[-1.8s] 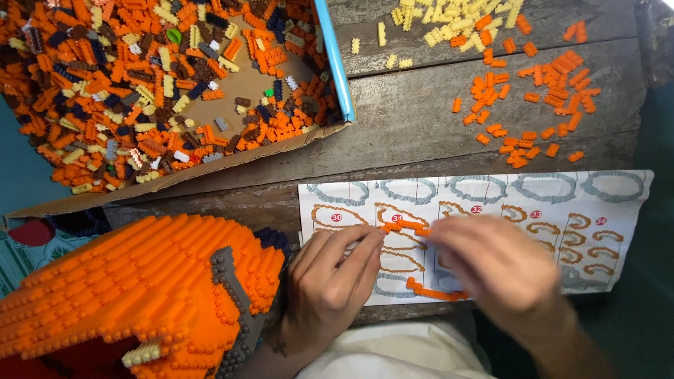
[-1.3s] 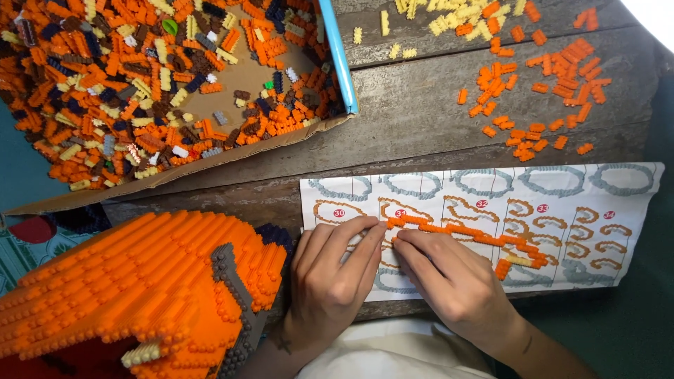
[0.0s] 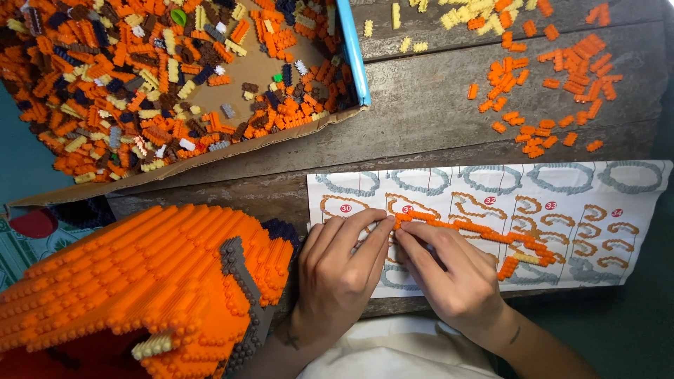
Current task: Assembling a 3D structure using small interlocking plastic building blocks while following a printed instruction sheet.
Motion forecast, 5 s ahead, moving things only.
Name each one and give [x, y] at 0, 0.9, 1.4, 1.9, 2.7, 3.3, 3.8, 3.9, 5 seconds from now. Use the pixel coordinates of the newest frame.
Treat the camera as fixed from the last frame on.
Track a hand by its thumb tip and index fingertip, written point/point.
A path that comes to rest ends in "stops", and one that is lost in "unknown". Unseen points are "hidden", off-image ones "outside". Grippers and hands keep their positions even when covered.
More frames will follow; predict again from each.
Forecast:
curved orange block assembly: [468, 225] [467, 227] [468, 233] [471, 232] [468, 230] [434, 219] [472, 223] [472, 223] [446, 223]
small pale yellow block: hidden hidden hidden hidden [429, 125] [444, 204] [412, 229] stops
left hand: [386, 226]/[392, 218] [384, 228]/[391, 220] [396, 234]/[392, 227] [397, 231]/[392, 226] stops
right hand: [404, 243]/[401, 231] [404, 235]/[402, 228] [441, 127]/[443, 105] [455, 24]/[458, 11] [440, 128]/[442, 115] [452, 222]/[446, 209] [422, 255]/[420, 238] [419, 251]/[419, 238] [447, 199]/[450, 183]

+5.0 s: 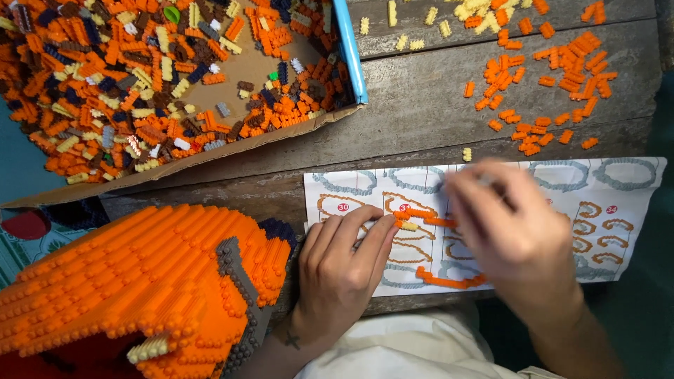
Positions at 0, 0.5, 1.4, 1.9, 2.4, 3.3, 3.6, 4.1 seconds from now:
curved orange block assembly: [444, 222] [440, 222] [469, 221] [470, 220] [467, 220] [445, 222] [451, 222] [451, 222]
small pale yellow block: [467, 155] hidden hidden [425, 229] [420, 226] [424, 228] stops
left hand: [394, 225]/[390, 220] [393, 224]/[390, 219] [396, 229]/[396, 224] [394, 232]/[405, 226] [393, 232]/[403, 226] [394, 230]/[405, 224] [398, 234]/[408, 226] [400, 238]/[402, 228]
right hand: [445, 198]/[448, 182] [467, 220]/[454, 212] [452, 256]/[439, 238] [428, 245]/[429, 233] [428, 244]/[425, 231] [454, 235]/[453, 216] [461, 228]/[462, 214] [465, 225]/[466, 213]

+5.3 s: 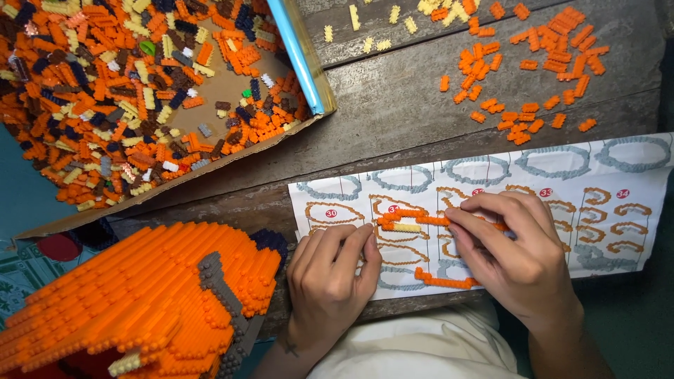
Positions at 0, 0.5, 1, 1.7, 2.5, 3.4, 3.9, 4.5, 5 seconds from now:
left hand: [366, 234]/[370, 230] [365, 235]/[369, 231] [371, 233]/[371, 226] [384, 238]/[399, 217] [379, 236]/[399, 216] [377, 233]/[387, 221] stops

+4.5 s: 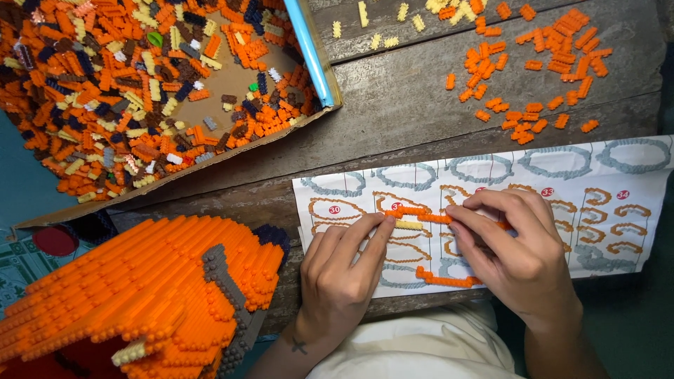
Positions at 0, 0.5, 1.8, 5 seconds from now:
left hand: [383, 228]/[392, 216] [381, 228]/[393, 216] [382, 228]/[391, 217] outside
right hand: [457, 216]/[453, 207] [456, 216]/[453, 207] [454, 219]/[453, 207] [452, 236]/[441, 221]

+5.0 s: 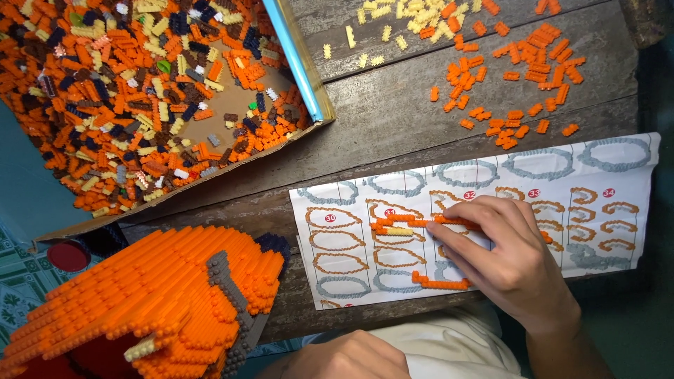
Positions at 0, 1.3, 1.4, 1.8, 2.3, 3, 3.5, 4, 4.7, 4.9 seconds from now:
left hand: outside [391, 258]/[394, 231] [391, 257]/[394, 231] [390, 259]/[393, 232] [395, 251]/[391, 215] [392, 245]/[393, 214] [391, 244]/[392, 214] [391, 244]/[391, 215] [386, 245]/[386, 219] [383, 243]/[384, 222]
right hand: [442, 238]/[431, 224] [451, 239]/[435, 224] [450, 241]/[435, 225] [449, 240]/[438, 226] [444, 239]/[434, 228] [446, 243]/[450, 229] [438, 246]/[428, 233] stops

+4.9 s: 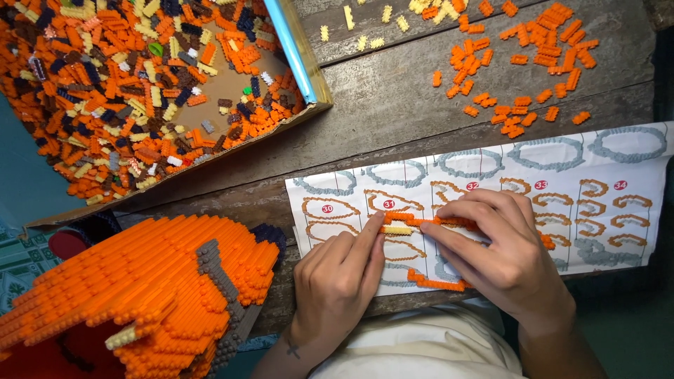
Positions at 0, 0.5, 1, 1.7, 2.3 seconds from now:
left hand: [381, 236]/[382, 214] [379, 236]/[374, 214] [377, 239]/[374, 232] [382, 242]/[387, 229] [391, 236]/[385, 202]
right hand: [434, 235]/[426, 223] [435, 236]/[423, 224] [434, 235]/[425, 223] [420, 232]/[420, 217] [418, 234]/[418, 221]

